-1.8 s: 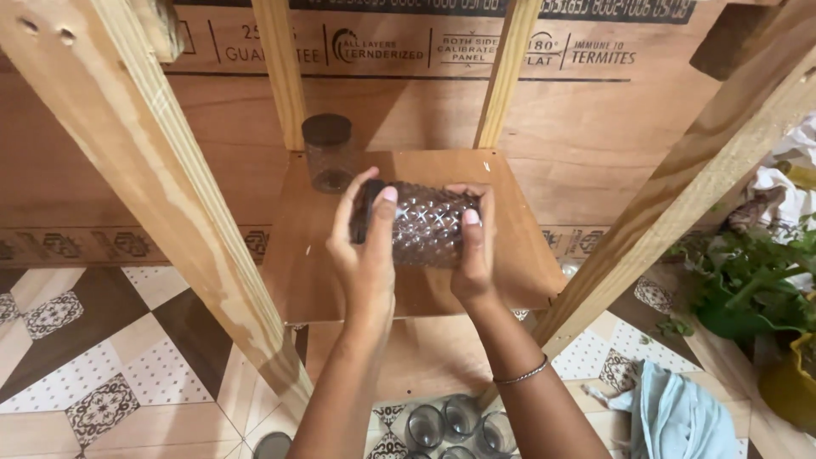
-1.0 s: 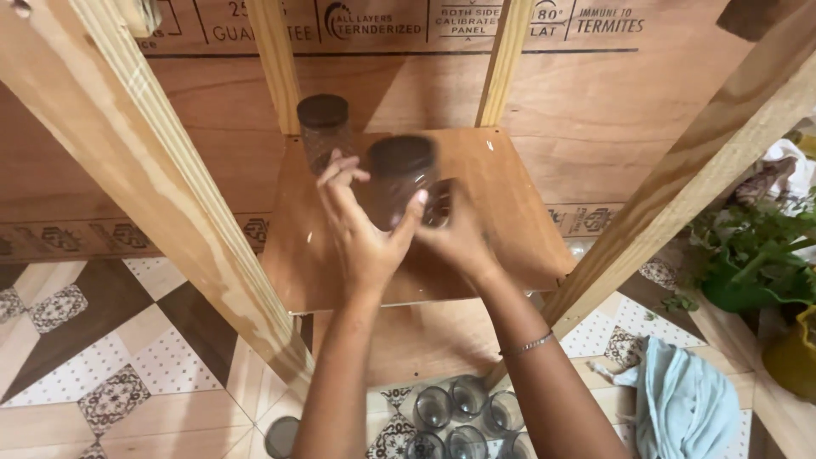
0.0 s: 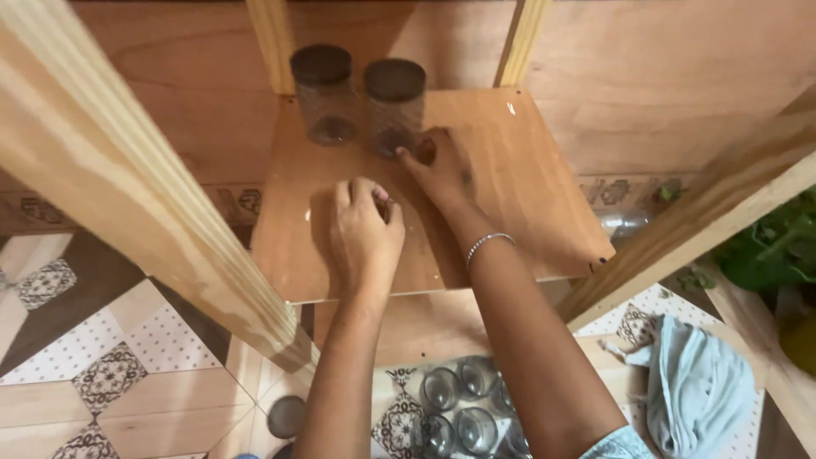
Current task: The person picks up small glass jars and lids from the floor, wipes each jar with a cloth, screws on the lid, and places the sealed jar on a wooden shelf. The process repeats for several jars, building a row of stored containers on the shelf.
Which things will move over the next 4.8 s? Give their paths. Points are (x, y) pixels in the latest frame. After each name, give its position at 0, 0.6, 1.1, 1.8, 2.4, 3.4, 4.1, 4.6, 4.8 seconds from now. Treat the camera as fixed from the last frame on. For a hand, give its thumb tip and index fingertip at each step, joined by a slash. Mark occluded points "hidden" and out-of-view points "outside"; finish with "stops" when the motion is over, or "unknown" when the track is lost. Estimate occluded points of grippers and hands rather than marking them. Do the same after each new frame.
textured glass jar: (433, 436) (433, 436) (433, 436) (433, 436) (433, 436) (425, 434) (412, 424) stops
dark round lid: (288, 417) (288, 417) (288, 417) (288, 417) hidden (319, 424) (368, 435) (354, 413) (400, 421)
left hand: (390, 206)/(379, 200) (405, 189)/(389, 157) (404, 186)/(389, 155) (405, 187)/(389, 154) (411, 245)/(391, 201) (330, 445)/(323, 420) (361, 456)/(355, 414) (370, 425)/(349, 384) (408, 437)/(396, 388)
right hand: (402, 154)/(423, 146) (419, 167)/(415, 137) (412, 155)/(409, 134) (408, 156)/(402, 140) (417, 225)/(411, 204) outside/(405, 425) (416, 457)/(417, 396) (413, 441)/(426, 378) (406, 442)/(412, 375)

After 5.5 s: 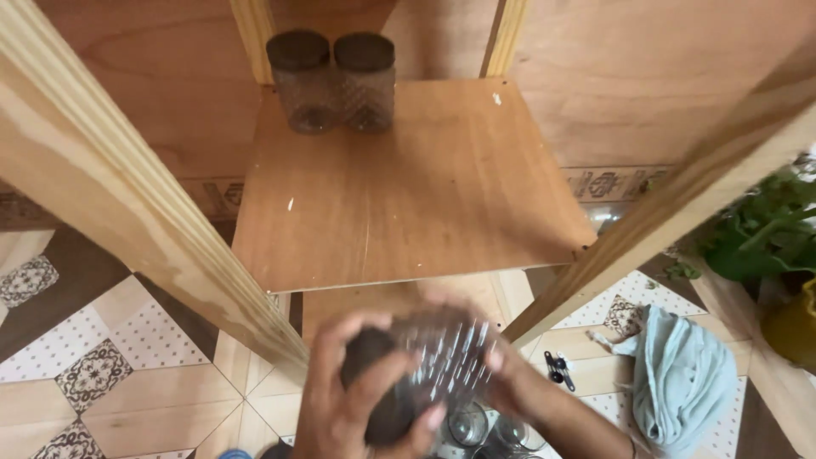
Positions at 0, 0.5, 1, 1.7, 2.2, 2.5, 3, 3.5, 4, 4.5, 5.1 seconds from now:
textured glass jar: (440, 363) (473, 155) (467, 156) (459, 160) (507, 200) (496, 170) (401, 174) (418, 167) (447, 167) (440, 169) (457, 194)
dark round lid: (374, 386) (387, 157) (381, 162) (368, 160) (470, 240) (442, 200) (423, 273) (422, 268) (362, 209) (358, 177) (394, 236)
left hand: (426, 412)/(400, 357) (354, 83)/(384, 37) (399, 132)/(394, 83) (372, 140)/(377, 85) (544, 263)/(551, 204) (498, 238)/(417, 121) (375, 170)/(359, 164) (434, 293)/(407, 223) (397, 235)/(338, 132) (402, 185)/(361, 109) (428, 231)/(391, 160)
right hand: (490, 355)/(436, 293) (520, 132)/(520, 62) (551, 110)/(503, 86) (548, 135)/(500, 82) (513, 124)/(464, 152) (560, 113)/(508, 112) (451, 147)/(442, 143) (476, 147)/(454, 142) (501, 141)/(464, 134) (502, 134)/(462, 113) (490, 130)/(440, 138)

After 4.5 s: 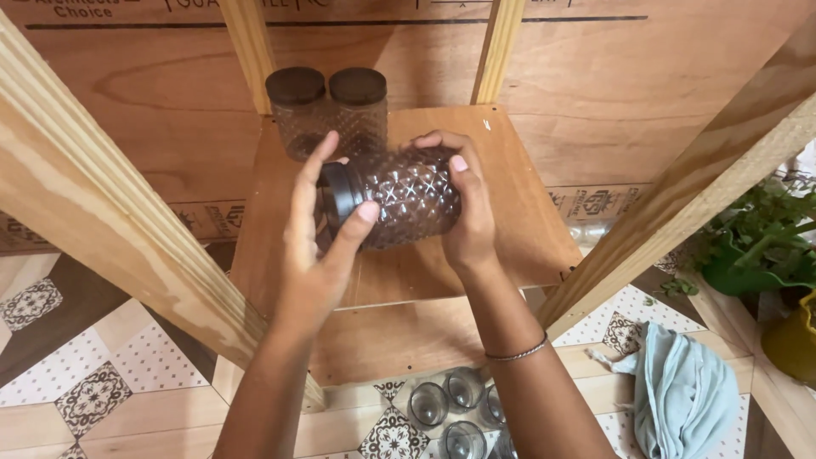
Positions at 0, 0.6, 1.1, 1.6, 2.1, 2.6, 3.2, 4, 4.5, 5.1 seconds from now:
textured glass jar: (402, 196) (416, 218) (392, 212) (383, 218) (380, 196) (377, 201) (382, 199) (414, 134) (415, 116) (412, 117)
dark round lid: (335, 204) (363, 258) (333, 229) (319, 244) (316, 199) (305, 196) (345, 168) (412, 101) (412, 87) (412, 83)
left hand: (369, 211)/(334, 145) (387, 253)/(352, 192) (306, 200)/(315, 156) (308, 223)/(315, 186) (294, 187)/(309, 157) (331, 185)/(295, 150) (373, 186)/(311, 134) (346, 218)/(331, 209) (350, 222)/(341, 219) (352, 225)/(344, 223)
right hand: (461, 163)/(427, 144) (447, 161)/(406, 168) (438, 178)/(413, 156) (434, 158)/(395, 157) (438, 166)/(409, 147) (433, 167)/(397, 164) (375, 248)/(400, 164) (429, 174)/(455, 149) (414, 185)/(431, 137) (392, 190)/(435, 145)

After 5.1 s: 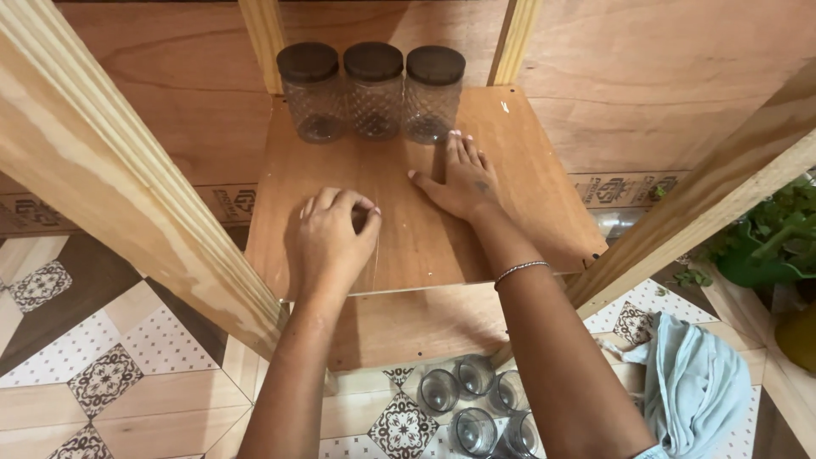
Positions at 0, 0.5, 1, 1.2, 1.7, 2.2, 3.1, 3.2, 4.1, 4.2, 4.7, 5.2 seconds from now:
textured glass jar: (437, 390) (437, 390) (437, 390) (437, 390) (437, 383) (424, 401) (418, 416) (421, 416) (458, 289) (478, 188) (438, 190) (465, 204)
dark round lid: hidden hidden hidden (288, 455) (311, 450) (352, 441) (402, 410) (404, 409) (404, 320) (411, 209) (360, 194) (407, 232)
left hand: (374, 211)/(365, 209) (377, 212)/(368, 211) (367, 347)/(365, 335) (339, 428)/(327, 410) (319, 451)/(298, 426) (353, 438)/(344, 418) (420, 433)/(420, 407) (417, 436)/(415, 403) (450, 333)/(405, 260) (461, 201)/(400, 127) (347, 142)/(364, 111) (461, 217)/(442, 157)
right hand: (412, 176)/(456, 131) (412, 173)/(457, 131) (448, 276)/(452, 227) (472, 354)/(482, 324) (440, 409)/(444, 365) (429, 430)/(427, 373) (413, 443)/(418, 378) (412, 448)/(419, 380) (499, 271)/(452, 208) (510, 150)/(478, 108) (509, 153)/(476, 127) (494, 140)/(459, 154)

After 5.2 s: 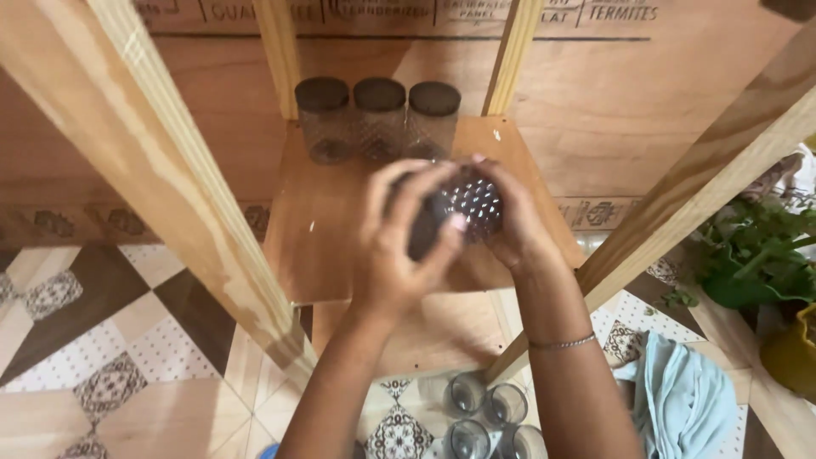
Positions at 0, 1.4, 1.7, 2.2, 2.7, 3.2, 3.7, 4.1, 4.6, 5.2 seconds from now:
textured glass jar: (462, 208) (452, 194) (474, 210) (447, 195) (462, 199) (504, 204) (498, 226) (485, 208) (492, 212) (500, 213)
dark round lid: (417, 223) (400, 217) (430, 243) (391, 208) (401, 205) (462, 232) (465, 249) (441, 226) (446, 232) (454, 237)
left hand: (458, 218)/(444, 168) (440, 210)/(396, 164) (484, 251)/(444, 190) (424, 198)/(384, 156) (446, 202)/(405, 163) (517, 249)/(438, 178) (509, 271)/(459, 204) (491, 239)/(422, 184) (503, 247)/(429, 184) (511, 256)/(434, 187)
right hand: (487, 157)/(457, 168) (503, 162)/(470, 143) (493, 154)/(456, 163) (491, 159)/(467, 148) (510, 171)/(489, 146) (546, 169)/(508, 157) (517, 171)/(491, 180) (523, 174)/(497, 159) (530, 179)/(503, 161) (537, 173)/(503, 163)

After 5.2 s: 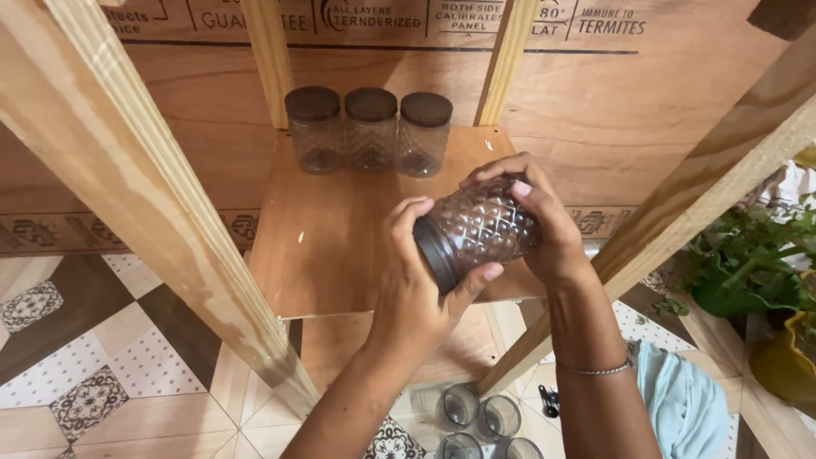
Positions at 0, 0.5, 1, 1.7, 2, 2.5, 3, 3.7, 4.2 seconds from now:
textured glass jar: (483, 227) (475, 238) (435, 240) (422, 231) (443, 234) (398, 227) (403, 254) (359, 242) (362, 268)
dark round lid: (435, 254) (438, 256) (387, 255) (356, 232) (386, 246) (342, 228) (346, 249) (441, 197) (328, 204)
left hand: (495, 270)/(418, 201) (498, 284)/(450, 218) (409, 241)/(396, 208) (384, 220)/(376, 189) (424, 247)/(380, 183) (321, 187)/(346, 178) (336, 199)/(360, 184) (469, 188)/(469, 166) (305, 165)/(334, 149)
right hand: (521, 187)/(488, 176) (484, 191)/(463, 197) (471, 193)/(440, 201) (460, 202)/(449, 182) (475, 179)/(449, 188) (409, 268)/(443, 169) (440, 246)/(456, 195) (309, 307)/(312, 306) (353, 314)/(382, 216)

